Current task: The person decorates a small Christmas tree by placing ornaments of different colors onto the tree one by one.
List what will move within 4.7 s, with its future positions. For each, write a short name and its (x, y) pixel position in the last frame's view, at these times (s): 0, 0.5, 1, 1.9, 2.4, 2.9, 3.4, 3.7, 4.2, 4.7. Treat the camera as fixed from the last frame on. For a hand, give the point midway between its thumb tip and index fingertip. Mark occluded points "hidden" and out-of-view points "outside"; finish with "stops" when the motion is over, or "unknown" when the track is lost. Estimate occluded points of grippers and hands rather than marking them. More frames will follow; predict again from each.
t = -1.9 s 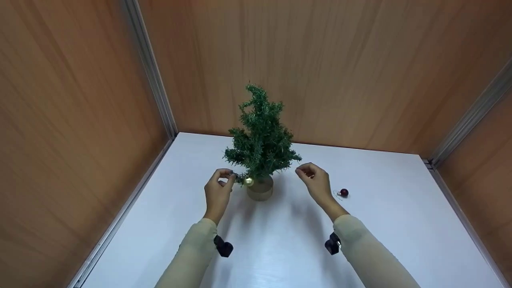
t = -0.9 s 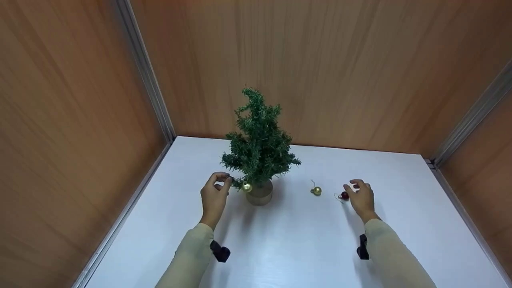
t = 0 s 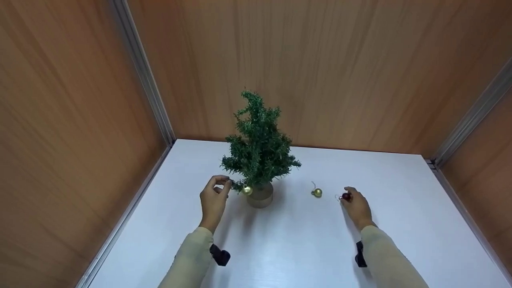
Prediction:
red ball ornament: (346, 196) (346, 195) (346, 195) (347, 196) (347, 192) (348, 190) (351, 185) (351, 181) (349, 175) (348, 170)
right hand: (339, 195) (340, 195) (340, 196) (342, 195) (342, 192) (343, 189) (346, 184) (345, 181) (344, 174) (343, 169)

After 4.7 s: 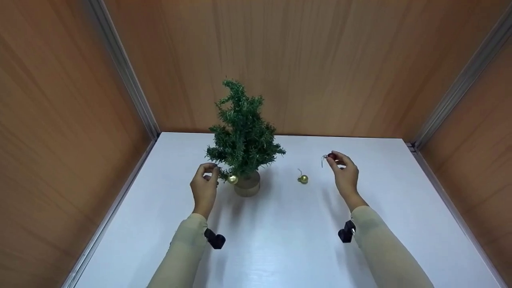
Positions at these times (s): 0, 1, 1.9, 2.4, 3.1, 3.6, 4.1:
red ball ornament: (331, 156) (332, 157) (329, 158) (324, 159) (323, 150) (321, 149) (318, 149)
right hand: (327, 155) (327, 156) (323, 157) (318, 158) (317, 150) (315, 149) (312, 149)

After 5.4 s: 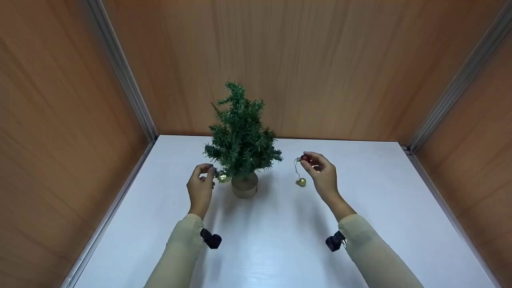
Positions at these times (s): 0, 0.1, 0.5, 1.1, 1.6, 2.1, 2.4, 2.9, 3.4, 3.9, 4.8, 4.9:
red ball ornament: (305, 158) (304, 158) (300, 159) (297, 160) (291, 159) (288, 160) (286, 162) (283, 165) (279, 167) stops
left hand: (210, 166) (210, 167) (209, 170) (209, 171) (211, 178) (232, 185) (250, 186) (259, 177) (261, 172) stops
right hand: (299, 158) (298, 158) (294, 158) (290, 159) (286, 159) (282, 160) (281, 161) (278, 164) (272, 166) (270, 167) stops

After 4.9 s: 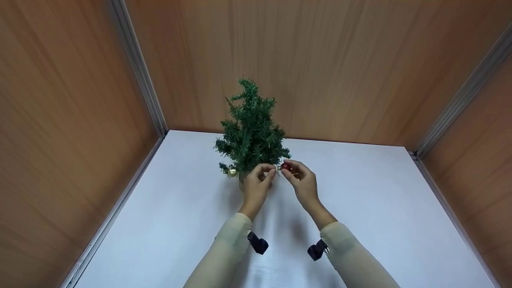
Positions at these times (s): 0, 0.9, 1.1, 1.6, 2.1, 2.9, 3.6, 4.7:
red ball ornament: (286, 166) (285, 171) (284, 173) (279, 176) (274, 179) (275, 180) (275, 179) (270, 177)
right hand: (279, 165) (278, 170) (277, 172) (273, 175) (273, 173) (272, 170) (272, 169) (266, 165)

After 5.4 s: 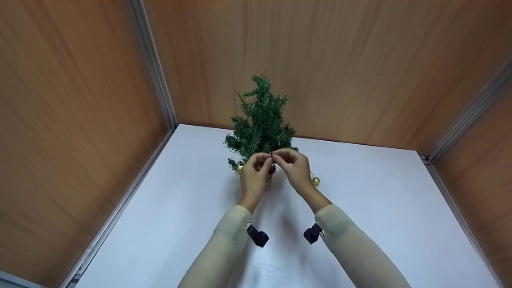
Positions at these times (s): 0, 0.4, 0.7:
left hand: (268, 158) (264, 152) (262, 149)

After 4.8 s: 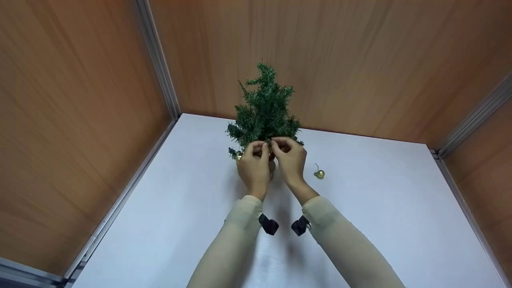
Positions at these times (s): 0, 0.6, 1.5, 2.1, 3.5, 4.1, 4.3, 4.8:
left hand: (262, 144) (261, 144) (227, 144) (224, 150) stops
right hand: (268, 140) (270, 143) (291, 142) (302, 143) (323, 165) (321, 170) (319, 170) (317, 172)

